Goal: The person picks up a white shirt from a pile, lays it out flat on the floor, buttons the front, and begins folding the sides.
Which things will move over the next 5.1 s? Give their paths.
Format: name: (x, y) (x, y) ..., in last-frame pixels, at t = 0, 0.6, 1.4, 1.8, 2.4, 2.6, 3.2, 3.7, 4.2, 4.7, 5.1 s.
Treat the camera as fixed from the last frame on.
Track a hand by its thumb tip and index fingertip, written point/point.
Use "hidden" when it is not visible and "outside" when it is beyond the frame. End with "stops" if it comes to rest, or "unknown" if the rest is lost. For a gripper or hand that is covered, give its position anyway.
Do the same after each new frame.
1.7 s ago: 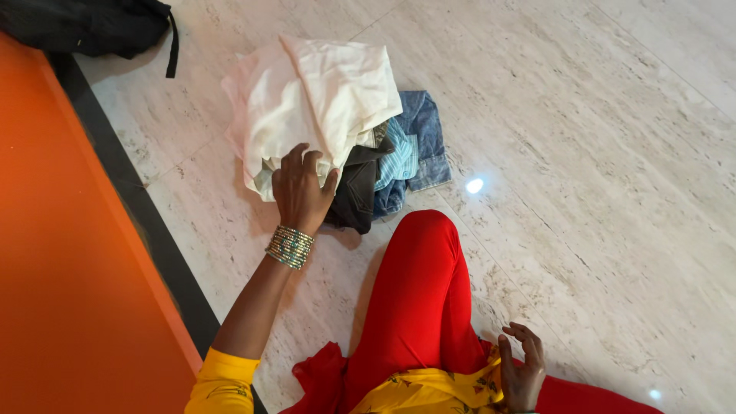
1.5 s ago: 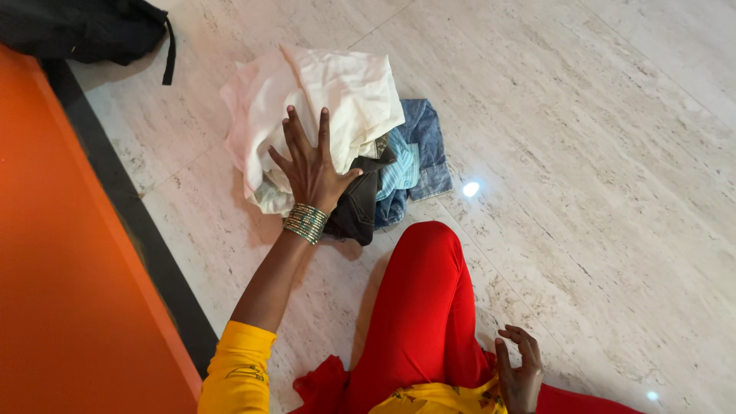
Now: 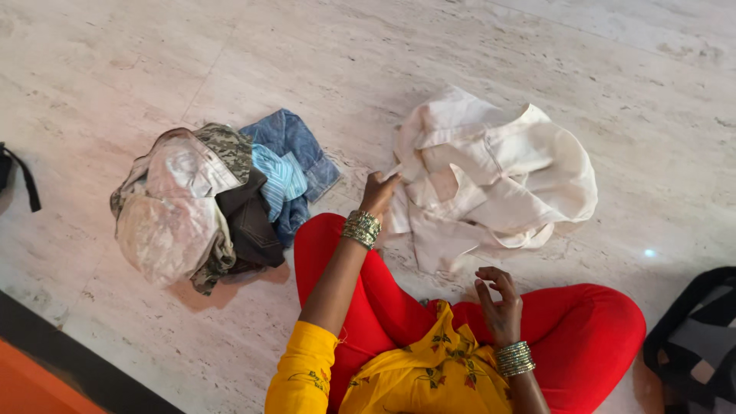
white shirt: (492, 175) (495, 184) (493, 183) (496, 193) (497, 188) (503, 190) (505, 187) (492, 197) (474, 204) (462, 213) (436, 216)
left hand: (401, 174)/(387, 173) (424, 232)/(411, 187) (432, 258)/(436, 264) (431, 196)/(427, 183) (383, 166)/(367, 141) (444, 213)/(439, 186) (434, 207)/(427, 193) (500, 163)/(497, 157) (490, 299)/(472, 294) (491, 238)/(482, 230) (470, 262)/(463, 240)
right hand: (480, 282)/(481, 273) (476, 257)/(480, 247) (452, 244)/(461, 209) (541, 272)/(521, 247) (633, 273)/(650, 253) (611, 252)/(664, 240) (622, 251)/(689, 253) (459, 324)/(482, 280) (562, 235)/(561, 248) (487, 252)/(498, 223) (431, 305)/(433, 281)

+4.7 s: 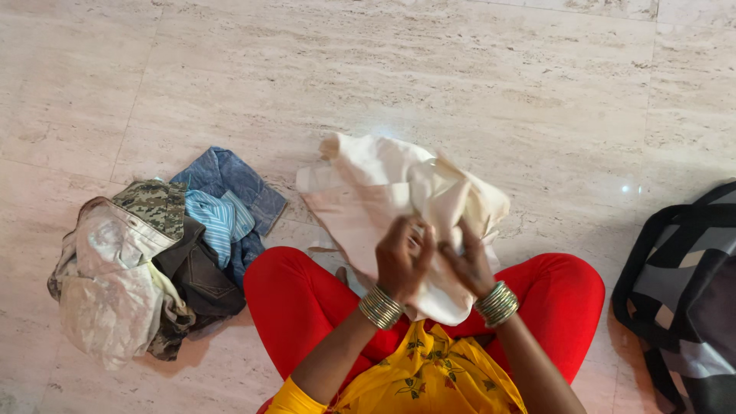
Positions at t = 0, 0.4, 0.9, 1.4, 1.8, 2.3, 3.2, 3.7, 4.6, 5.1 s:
white shirt: (408, 207) (385, 215) (389, 220) (409, 236) (433, 190) (449, 167) (405, 205) (421, 192) (462, 118) (483, 162)
left hand: (435, 231)/(427, 224) (425, 256)/(415, 234) (476, 294)/(465, 292) (462, 198)/(474, 189) (421, 96)/(428, 59) (407, 86)/(418, 58) (361, 198)/(356, 185) (393, 192)/(382, 194) (312, 70)/(306, 58) (400, 218)/(392, 212)
right hand: (440, 242)/(445, 210) (395, 309)/(393, 284) (476, 254)/(491, 229) (521, 241)/(498, 203) (564, 138)/(565, 126) (653, 58)/(643, 77) (469, 197)/(489, 193) (469, 191)/(478, 176) (622, 108)/(612, 100) (473, 200)/(502, 180)

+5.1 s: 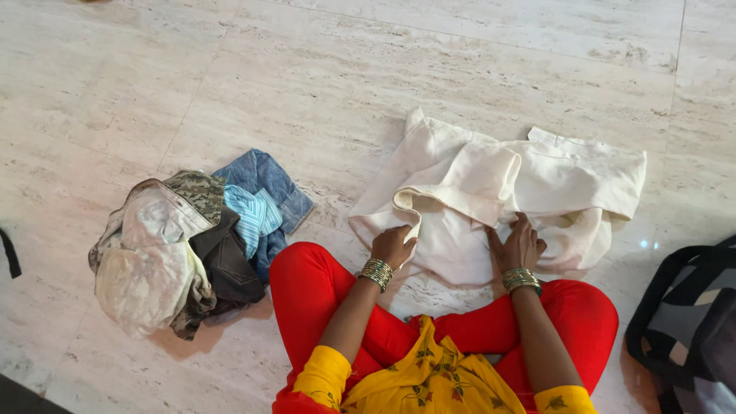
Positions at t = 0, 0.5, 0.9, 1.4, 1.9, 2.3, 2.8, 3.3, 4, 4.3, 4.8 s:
white shirt: (500, 195) (498, 193) (500, 197) (504, 193) (497, 192) (497, 193) (488, 201) (482, 192) (487, 197) (491, 201) (481, 198)
black and gray checkered duffel bag: (690, 328) (690, 328) (690, 328) (690, 328) (690, 328) (690, 328) (690, 328) (690, 328) outside outside outside
left hand: (416, 240)/(409, 234) (411, 244)/(419, 226) (414, 244)/(410, 236) (400, 237)/(394, 227) (396, 262)/(378, 261) (401, 262)/(392, 255) (409, 267)/(406, 262) (414, 264)/(409, 257) (426, 270)/(420, 267) (426, 273)/(419, 270) (432, 274)/(425, 273)
right hand: (488, 230)/(517, 215) (503, 224)/(508, 220) (479, 240)/(487, 245) (471, 253)/(477, 253) (464, 266)/(471, 266) (461, 275)/(470, 275) (459, 283)/(467, 280) (715, 320)/outside (631, 344)/(628, 340) (617, 358)/(620, 354) (637, 360)/(644, 357)

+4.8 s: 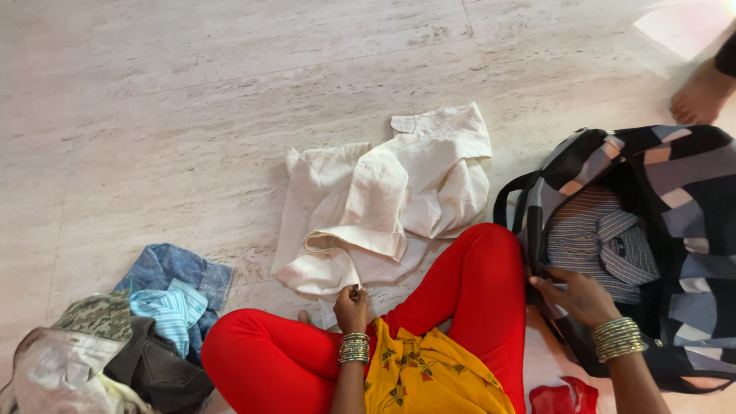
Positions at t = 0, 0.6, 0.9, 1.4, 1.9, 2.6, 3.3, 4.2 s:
black and gray checkered duffel bag: (638, 253) (633, 247) (566, 240) (566, 240) (566, 240) (591, 229) (591, 236) (544, 210)
left hand: (363, 287)/(358, 289) (371, 291)/(364, 292) (372, 295)/(366, 296) (372, 295)/(368, 298) (139, 298)/(92, 304) (161, 325)/(103, 328) (162, 322)/(105, 327) (204, 272)/(158, 278)
right hand: (536, 281)/(542, 276) (528, 267)/(540, 254) (420, 276)/(426, 256) (400, 282)/(408, 274) (410, 268)/(414, 256) (547, 241)/(552, 259) (547, 244)/(551, 268) (516, 201)/(543, 186)

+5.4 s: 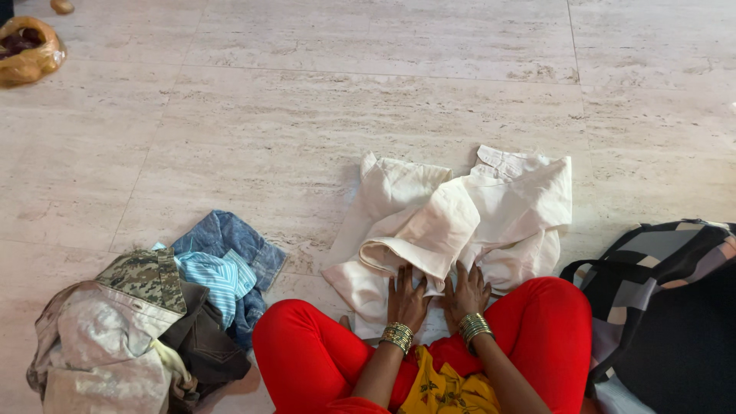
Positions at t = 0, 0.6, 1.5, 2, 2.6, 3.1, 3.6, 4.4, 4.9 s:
white shirt: (451, 230) (447, 224) (443, 231) (449, 237) (411, 206) (423, 205) (412, 228) (409, 230) (404, 233)
left hand: (432, 296)/(424, 277) (359, 292)/(353, 263) (330, 258)/(320, 241) (323, 235)/(312, 231) (186, 150)/(177, 144) (294, 130)/(287, 120) (391, 247)/(392, 243) (400, 256)/(400, 256) (407, 270)/(412, 277)
right hand: (447, 278)/(460, 262) (523, 246)/(528, 231) (433, 270)/(435, 263) (492, 260)/(495, 256) (608, 160)/(624, 161) (579, 111)/(585, 115) (428, 247)/(434, 242) (422, 264)/(425, 269) (412, 279)/(418, 277)

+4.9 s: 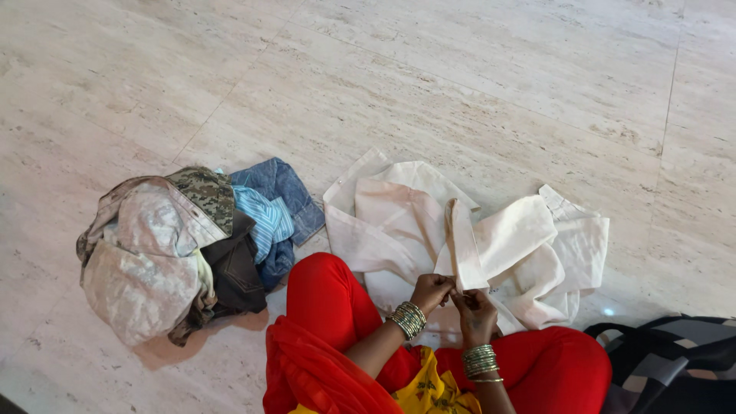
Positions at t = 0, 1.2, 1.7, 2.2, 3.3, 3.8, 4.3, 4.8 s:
white shirt: (460, 247) (467, 266) (462, 252) (465, 245) (464, 247) (463, 254) (468, 257) (507, 194)
left hand: (453, 282)/(455, 291) (462, 282)/(463, 286) (472, 278)/(461, 283) (457, 265)/(451, 267) (451, 266)/(449, 258) (446, 256)/(438, 262) (448, 253)/(457, 196) (469, 110)/(467, 59)
right hand: (455, 293)/(460, 293) (475, 294)/(477, 286) (472, 282)/(474, 276) (467, 274)/(469, 268) (508, 252)/(489, 263) (470, 236)/(477, 207) (518, 246)/(525, 234) (598, 154)/(631, 128)

